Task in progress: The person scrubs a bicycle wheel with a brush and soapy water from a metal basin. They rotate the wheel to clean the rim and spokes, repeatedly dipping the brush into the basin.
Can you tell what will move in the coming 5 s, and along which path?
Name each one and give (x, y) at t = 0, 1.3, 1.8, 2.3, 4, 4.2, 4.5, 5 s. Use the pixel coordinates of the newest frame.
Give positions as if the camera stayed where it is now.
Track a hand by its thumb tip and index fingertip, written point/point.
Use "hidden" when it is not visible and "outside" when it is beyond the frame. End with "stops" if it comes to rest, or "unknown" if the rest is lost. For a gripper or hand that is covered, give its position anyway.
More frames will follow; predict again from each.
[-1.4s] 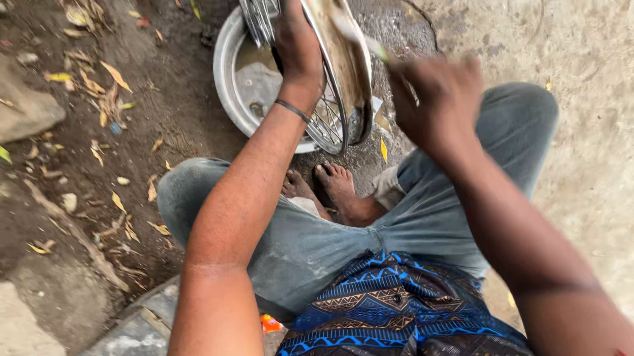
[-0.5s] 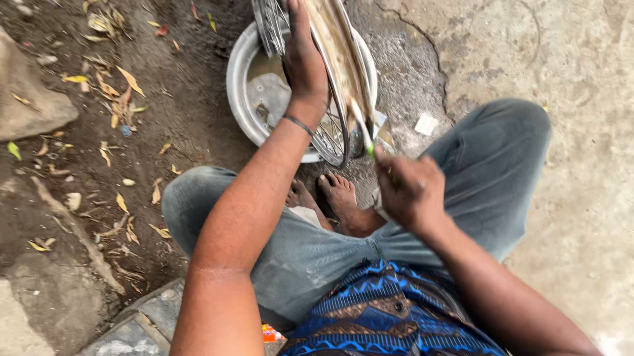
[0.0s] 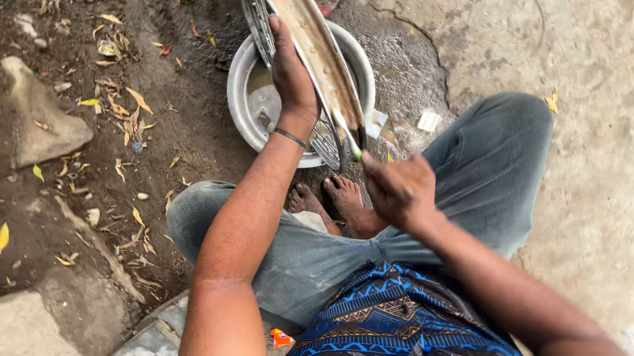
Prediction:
spoked metal wheel rim: (319, 64) (316, 66) (326, 67) (325, 85) (320, 72) (321, 77) (313, 64) (318, 63)
white and green toothbrush: (355, 149) (358, 103) (366, 104) hidden (323, 28) (341, 79) (368, 152) (355, 102)
left hand: (269, 24)/(291, 6) (274, 41)/(288, 18) (280, 33)/(295, 14) (286, 34)/(319, 34) (276, 37)/(294, 19) (275, 35)/(303, 17) (274, 34)/(307, 12) (282, 36)/(305, 17)
right hand: (361, 144)/(357, 137) (364, 107)/(363, 115) (368, 121)/(371, 123) (323, 54)/(321, 40) (334, 58)/(334, 48) (310, 49)/(316, 39) (370, 153)/(372, 152) (360, 122)/(355, 113)

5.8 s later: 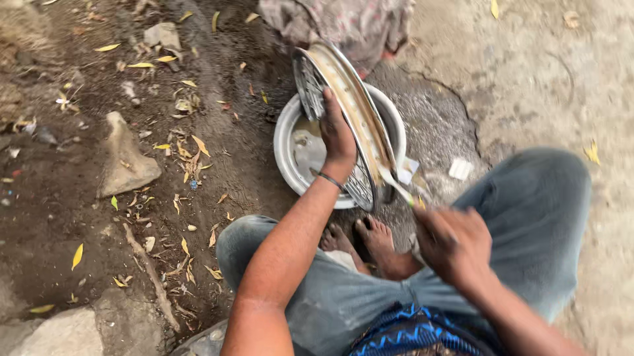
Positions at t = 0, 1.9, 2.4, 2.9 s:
white and green toothbrush: (408, 198) (383, 183) (352, 93) (377, 170)
left hand: (324, 92)/(345, 80) (337, 101)/(337, 93) (346, 112)/(352, 105) unknown
right hand: (411, 195)/(409, 193) (386, 192)/(387, 182) (361, 104)/(368, 97) (382, 182)/(381, 173)

